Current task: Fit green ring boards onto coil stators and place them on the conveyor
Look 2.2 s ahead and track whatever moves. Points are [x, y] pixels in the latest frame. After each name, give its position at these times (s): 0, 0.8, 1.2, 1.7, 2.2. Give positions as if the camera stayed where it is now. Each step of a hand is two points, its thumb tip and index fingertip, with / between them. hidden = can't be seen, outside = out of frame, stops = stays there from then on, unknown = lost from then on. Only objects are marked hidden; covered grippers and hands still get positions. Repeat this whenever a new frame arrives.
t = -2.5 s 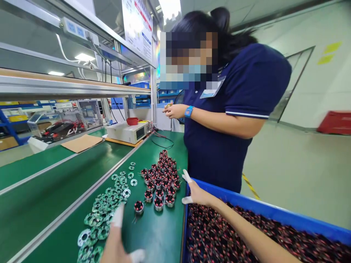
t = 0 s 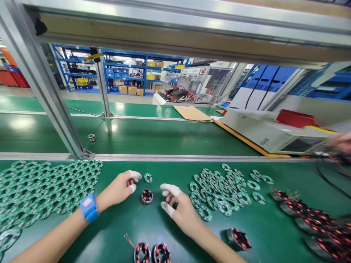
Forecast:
green ring board: [148, 178] [148, 178] [148, 176] [157, 184] [167, 189]
copper coil stator: [131, 181] [132, 179] [134, 181] [147, 195] [151, 192]
left hand: [135, 190]/[144, 181] [137, 182]/[140, 180] [142, 178]/[140, 187] [150, 205]/[144, 195] [153, 198]/[148, 192]
right hand: [164, 203]/[159, 188] [154, 180]/[143, 175] [146, 182]/[145, 171] [154, 186]/[152, 184] [163, 192]/[162, 187]

